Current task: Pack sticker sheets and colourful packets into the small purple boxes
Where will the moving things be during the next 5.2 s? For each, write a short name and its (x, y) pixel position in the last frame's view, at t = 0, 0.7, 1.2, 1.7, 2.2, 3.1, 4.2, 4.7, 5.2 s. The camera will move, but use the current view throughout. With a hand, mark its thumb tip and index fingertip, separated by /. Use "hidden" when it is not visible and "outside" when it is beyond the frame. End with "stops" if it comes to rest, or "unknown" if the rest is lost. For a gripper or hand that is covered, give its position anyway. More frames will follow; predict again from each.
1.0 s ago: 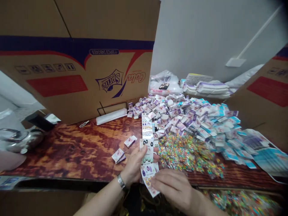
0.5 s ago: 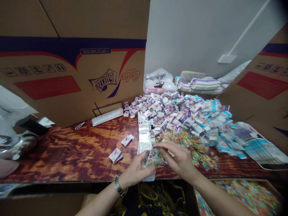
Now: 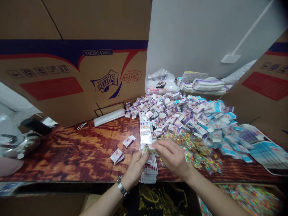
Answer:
sticker sheet: (149, 149) (143, 152) (144, 155) (144, 157) (146, 158) (146, 144) (150, 148) (150, 149) (150, 150)
small purple box: (129, 142) (129, 142) (129, 142) (129, 142) (129, 142) (136, 147) (144, 153) (146, 154) (146, 155)
left hand: (151, 152)/(155, 153) (144, 152)/(147, 150) unknown
right hand: (157, 150)/(151, 146) (149, 157)/(143, 155) unknown

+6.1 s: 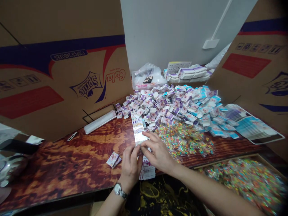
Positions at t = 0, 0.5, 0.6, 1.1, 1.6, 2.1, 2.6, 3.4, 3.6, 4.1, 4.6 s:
colourful packet: hidden hidden hidden hidden (163, 131) (143, 150) (140, 150) hidden hidden hidden hidden
right hand: (144, 146)/(141, 148) (143, 146)/(140, 143) (144, 146)/(140, 140) (146, 149)/(140, 144) (163, 136)/(162, 135) (146, 149)/(144, 150) (146, 150)/(145, 154) (147, 156)/(140, 149) (148, 155)/(140, 151) (145, 153)/(140, 147) (143, 152)/(140, 150)

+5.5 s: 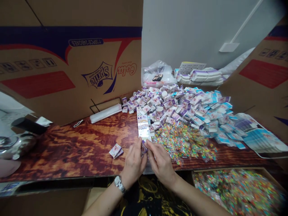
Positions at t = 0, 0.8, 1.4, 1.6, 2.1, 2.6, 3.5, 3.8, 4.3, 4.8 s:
small purple box: (144, 148) (118, 150) (110, 144) (107, 144) stops
sticker sheet: (145, 143) (145, 143) (145, 143) (145, 143) (145, 143) (146, 142) (153, 129) (149, 116) (146, 148) (144, 143)
left hand: (143, 153)/(142, 138) (121, 152)/(118, 142) (117, 144)/(113, 133) (129, 147)/(127, 137) (149, 163)/(150, 152) (148, 165)/(150, 155) (144, 149)/(146, 140) (138, 137)/(144, 135) (139, 142)/(151, 144) (147, 145)/(149, 146)
right hand: (150, 153)/(146, 141) (153, 140)/(148, 133) (145, 141)/(143, 127) (144, 142)/(143, 129) (144, 136)/(142, 129) (143, 135)/(142, 126) (159, 115)/(157, 116) (162, 124)/(157, 121) (153, 147)/(147, 145) (152, 144)/(146, 142)

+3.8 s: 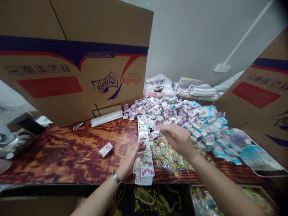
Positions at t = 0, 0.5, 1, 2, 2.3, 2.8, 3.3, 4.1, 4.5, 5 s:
sticker sheet: (152, 124) (146, 156) (145, 150) (148, 156) (152, 152) (163, 145) (164, 138) (150, 141) (147, 145) (150, 151)
small purple box: hidden hidden hidden hidden hidden hidden (145, 112) (141, 148) (142, 152) (145, 155)
left hand: (139, 144)/(145, 143) (141, 149)/(151, 152) (147, 152)/(149, 154) (147, 158)/(147, 154) (149, 155)/(149, 156) (152, 117)/(150, 114) (146, 115)/(146, 114) (141, 143)/(139, 141) (142, 148)/(141, 145) (144, 159)/(147, 149)
right hand: (164, 133)/(159, 129) (154, 155)/(148, 152) (153, 152)/(147, 149) (149, 156)/(149, 157) (152, 153)/(152, 156) (167, 148)/(164, 149) (168, 141)/(165, 139) (152, 144)/(150, 140) (150, 149)/(147, 148) (148, 155)/(148, 151)

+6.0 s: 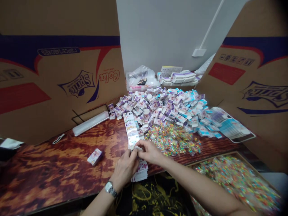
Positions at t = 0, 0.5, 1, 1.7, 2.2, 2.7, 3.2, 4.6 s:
colourful packet: hidden hidden (155, 128) (139, 150) (139, 150) (139, 151) hidden hidden
right hand: (137, 152)/(134, 151) (153, 133)/(155, 130) (155, 132)/(154, 131) (145, 148)/(144, 150) (143, 149)/(143, 151) (141, 151)/(144, 153) (141, 154)/(138, 147) (142, 153)/(141, 154)

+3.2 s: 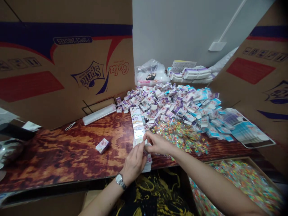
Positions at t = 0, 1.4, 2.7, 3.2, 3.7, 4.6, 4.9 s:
small purple box: (145, 149) (144, 151) (144, 152) (142, 150) (142, 150) (112, 148) (112, 148)
left hand: (143, 155)/(145, 142) (142, 156)/(145, 144) (145, 155)/(147, 148) (142, 155)/(145, 147) (142, 154)/(142, 140) (133, 153)/(134, 142) (146, 162)/(149, 153)
right hand: (147, 148)/(145, 141) (148, 147)/(147, 148) (150, 150)/(145, 149) (145, 148)/(144, 145) (147, 151)/(141, 145) (140, 134)/(137, 125) (141, 131)/(139, 129)

